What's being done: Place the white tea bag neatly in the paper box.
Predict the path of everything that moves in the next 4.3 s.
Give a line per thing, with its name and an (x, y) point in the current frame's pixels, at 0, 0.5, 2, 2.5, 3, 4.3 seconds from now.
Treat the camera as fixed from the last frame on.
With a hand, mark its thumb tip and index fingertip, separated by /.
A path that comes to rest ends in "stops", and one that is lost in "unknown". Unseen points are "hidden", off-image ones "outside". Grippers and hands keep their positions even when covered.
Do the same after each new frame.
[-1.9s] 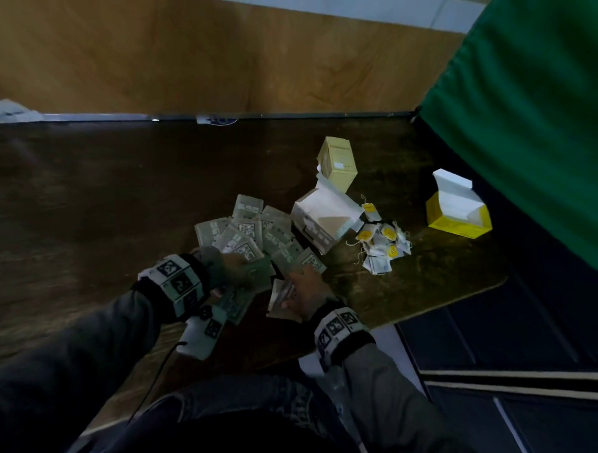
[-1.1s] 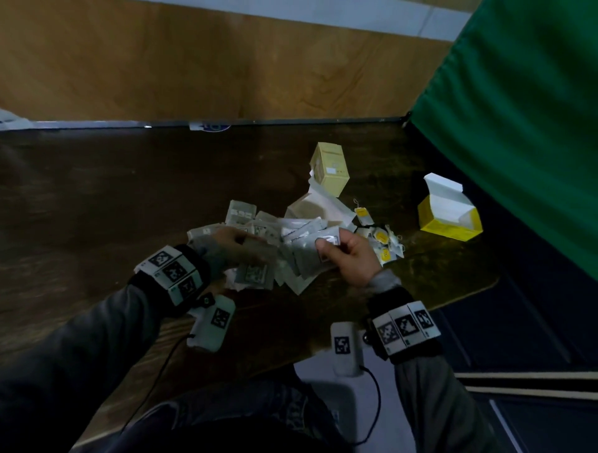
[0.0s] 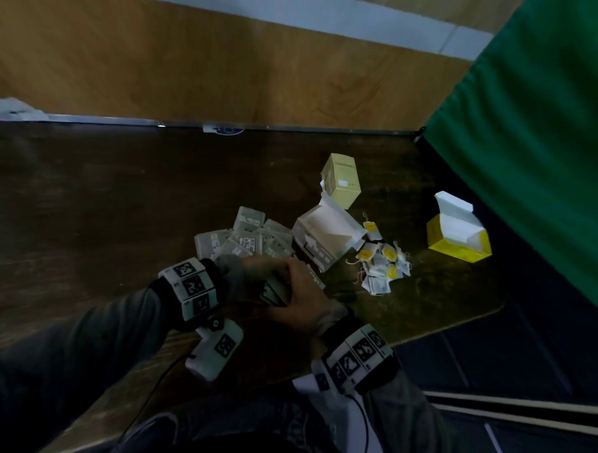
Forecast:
bunch of white tea sachets: (276, 288) (264, 281) (269, 256) (301, 261) (294, 257) (330, 261)
right hand: (256, 307)/(273, 260) (261, 293)/(284, 239) (310, 255)/(314, 250) (327, 231)/(332, 239) (304, 253)/(314, 243) (299, 276)/(337, 235)

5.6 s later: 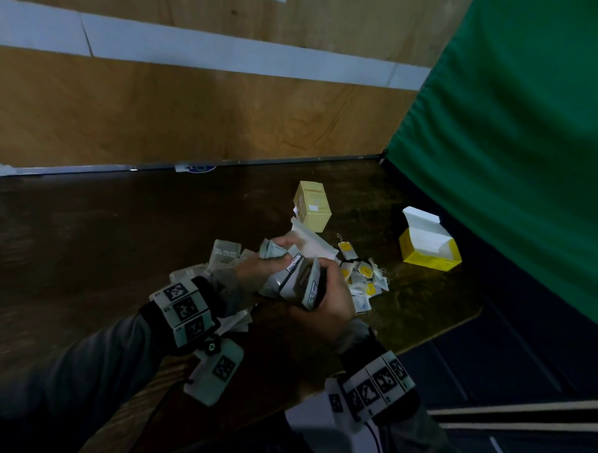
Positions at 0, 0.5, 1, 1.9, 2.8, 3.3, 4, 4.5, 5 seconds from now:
white paper box: (309, 243) (309, 243) (309, 243) (321, 271) (325, 298) (322, 301) (325, 312) stops
bunch of white tea sachets: (292, 276) (288, 287) (295, 274) (338, 294) (310, 312) stops
bunch of white tea sachets: hidden hidden hidden hidden (218, 284) (218, 284) (218, 284) (230, 279) (259, 261)
left hand: (296, 258)/(302, 244) (304, 259)/(307, 270) (305, 293)/(305, 288) (309, 298)/(317, 291) (309, 302)/(309, 306) (313, 311)/(304, 300) (244, 297)/(225, 255) (233, 294)/(212, 266) (253, 277)/(260, 244)
right hand: (284, 305)/(308, 261) (273, 291)/(299, 262) (292, 296)/(302, 258) (340, 303)/(352, 283) (317, 308)/(324, 292) (305, 313)/(313, 301) (318, 344)/(323, 340) (305, 368)/(313, 351) (283, 309)/(286, 286)

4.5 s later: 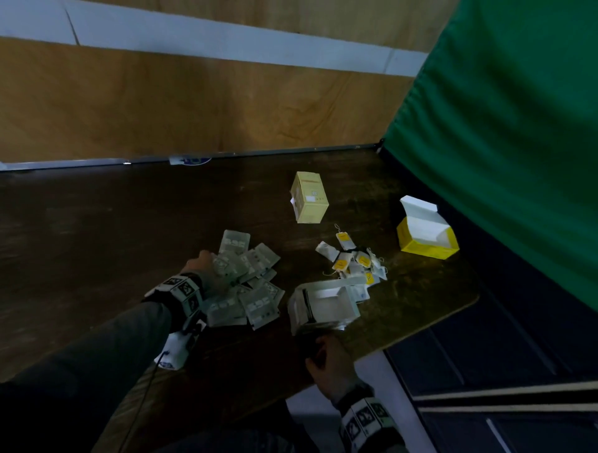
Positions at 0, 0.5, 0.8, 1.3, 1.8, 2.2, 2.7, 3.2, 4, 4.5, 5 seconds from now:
bunch of white tea sachets: (227, 271) (255, 252) (265, 270) (240, 270) (228, 279) (209, 298) (212, 298) (227, 286) (255, 262) (270, 260) (277, 261)
left hand: (231, 286)/(210, 259) (251, 269)/(258, 236) (267, 289)/(277, 277) (257, 290)/(266, 280) (229, 258)/(237, 262) (201, 338)/(178, 290) (193, 338)/(174, 297) (210, 289)/(204, 284) (259, 258)/(252, 220) (268, 257)/(264, 229) (288, 245)/(287, 234)
right hand: (305, 357)/(313, 340) (282, 300)/(284, 277) (242, 310)/(271, 232) (225, 306)/(257, 239) (235, 280)/(245, 256) (229, 326)/(254, 288) (253, 315)/(251, 291) (246, 281)/(248, 274) (269, 259)/(278, 253) (278, 265)/(292, 250) (279, 249)/(292, 251)

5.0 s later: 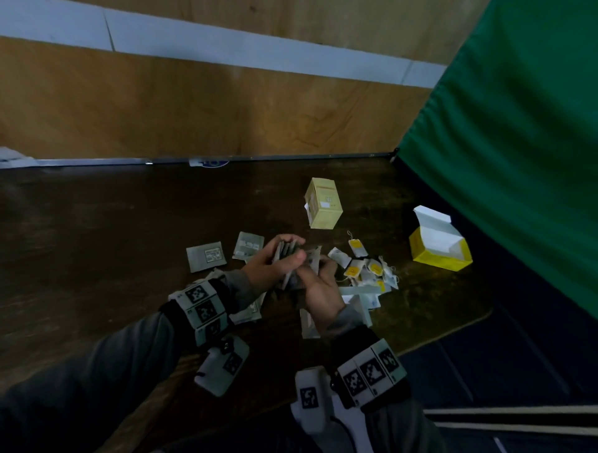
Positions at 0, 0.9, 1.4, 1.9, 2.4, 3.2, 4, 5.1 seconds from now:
bunch of white tea sachets: (294, 264) (284, 269) (274, 266) (293, 270) (318, 283) (340, 306) (331, 318) (349, 314)
left hand: (305, 249)/(305, 238) (301, 256)/(302, 240) (285, 237)/(292, 235) (306, 291)/(311, 283) (321, 306)/(327, 256) (307, 320)/(333, 314) (304, 344)/(327, 310) (326, 335)/(350, 319)
right hand: (297, 253)/(308, 255) (321, 263)/(333, 247) (268, 294)/(282, 251) (272, 295)/(291, 236) (320, 264)/(317, 265) (354, 316)/(348, 297) (336, 313)/(334, 305) (356, 311)/(354, 304)

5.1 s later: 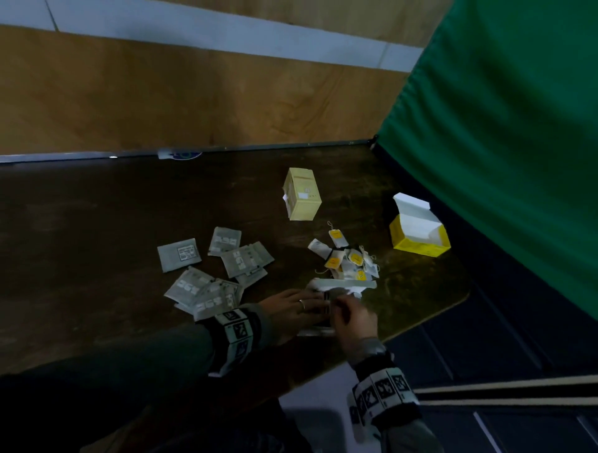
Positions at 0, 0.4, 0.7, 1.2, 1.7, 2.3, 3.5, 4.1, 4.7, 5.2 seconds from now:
bunch of white tea sachets: (202, 292) (215, 300) (217, 298) (215, 300) (237, 267) (259, 262) (255, 251) (287, 255) (327, 282) (341, 278)
left hand: (305, 329)/(329, 312) (231, 305)/(232, 268) (218, 328)/(230, 272) (224, 315)/(223, 288) (255, 264)/(240, 252) (254, 247)/(243, 225) (252, 225)/(264, 238) (297, 255)/(298, 243) (332, 259)/(333, 254) (326, 238)/(347, 265)
right hand: (336, 303)/(334, 297) (270, 363)/(271, 345) (267, 369)/(268, 337) (266, 359)/(268, 336) (232, 282)/(239, 270) (270, 269)/(264, 255) (266, 267)/(265, 263) (292, 261)/(311, 243) (327, 285)/(343, 264) (340, 264)/(357, 255)

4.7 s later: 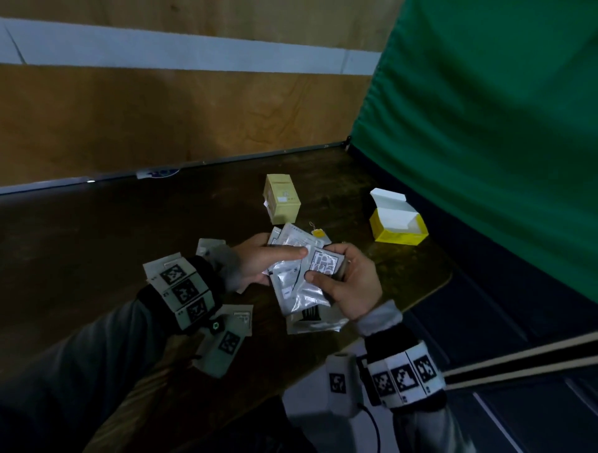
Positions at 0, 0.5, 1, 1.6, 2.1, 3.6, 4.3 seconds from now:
bunch of white tea sachets: (301, 269) (312, 263) (275, 286) (256, 285) (301, 272) (324, 303) (324, 304)
small pile of white tea sachets: (229, 261) (229, 261) (229, 261) (229, 261) (229, 261) (229, 261) (242, 264)
left hand: (308, 251)/(310, 247) (300, 232)/(324, 255) (280, 231)/(306, 264) (263, 289)/(269, 290) (309, 300)/(311, 269) (294, 322)/(306, 303) (241, 291)/(249, 260)
right hand: (307, 277)/(320, 255) (317, 255)/(332, 245) (284, 261)/(296, 251) (237, 301)/(253, 260) (319, 256)/(304, 247) (321, 303)/(324, 305) (266, 367)/(266, 338)

